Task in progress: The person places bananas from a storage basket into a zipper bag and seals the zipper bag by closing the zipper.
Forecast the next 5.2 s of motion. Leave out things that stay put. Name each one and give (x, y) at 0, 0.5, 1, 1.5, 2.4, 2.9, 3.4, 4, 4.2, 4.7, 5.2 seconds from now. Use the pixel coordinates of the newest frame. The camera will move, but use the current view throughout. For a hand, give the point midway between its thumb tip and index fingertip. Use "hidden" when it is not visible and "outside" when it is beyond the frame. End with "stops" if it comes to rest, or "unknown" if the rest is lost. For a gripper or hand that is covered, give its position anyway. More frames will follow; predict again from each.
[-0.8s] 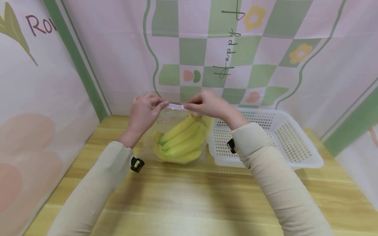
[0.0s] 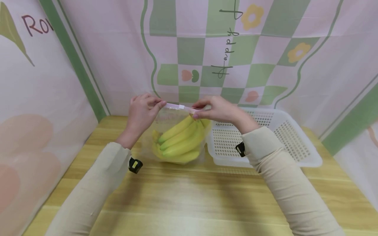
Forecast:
right hand: (200, 112) (199, 111) (198, 110) (199, 112) (188, 106) (191, 109) (197, 109) (201, 110) (202, 110) (202, 111) (204, 113)

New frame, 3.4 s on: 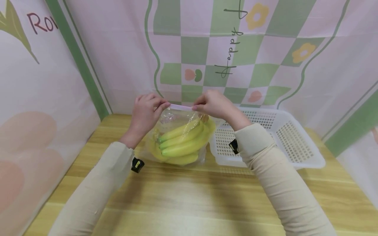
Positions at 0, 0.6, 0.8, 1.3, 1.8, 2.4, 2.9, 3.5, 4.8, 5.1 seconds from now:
right hand: (200, 109) (204, 110) (205, 110) (205, 111) (207, 113) (206, 111) (202, 109) (203, 108) (215, 108) (218, 108)

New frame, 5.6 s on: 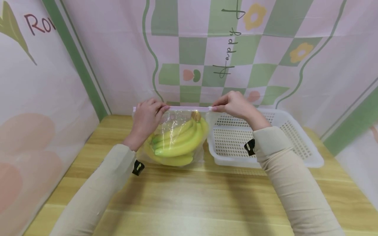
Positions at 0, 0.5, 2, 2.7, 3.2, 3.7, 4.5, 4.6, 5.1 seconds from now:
clear zipper bag: (172, 134) (172, 134) (169, 134) (169, 132) (170, 132) (169, 138) (168, 142) stops
bunch of yellow bananas: (175, 143) (175, 143) (170, 142) (168, 140) (169, 139) (168, 145) stops
left hand: (176, 108) (175, 108) (147, 110) (141, 112) (153, 114) (160, 125) (163, 128) (163, 128) (162, 125)
right hand: (219, 109) (223, 108) (213, 104) (198, 114) (200, 118) (196, 128) (196, 133) (196, 134) unknown

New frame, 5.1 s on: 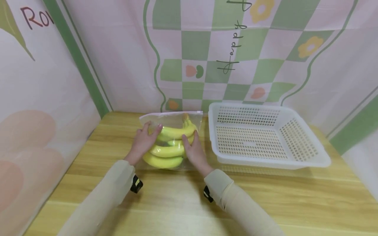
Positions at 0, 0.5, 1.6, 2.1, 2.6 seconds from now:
clear zipper bag: (171, 140) (172, 140) (160, 136) (155, 135) hidden
bunch of yellow bananas: (169, 144) (169, 144) (159, 140) (154, 139) hidden
left hand: (163, 122) (162, 124) (149, 119) (143, 119) unknown

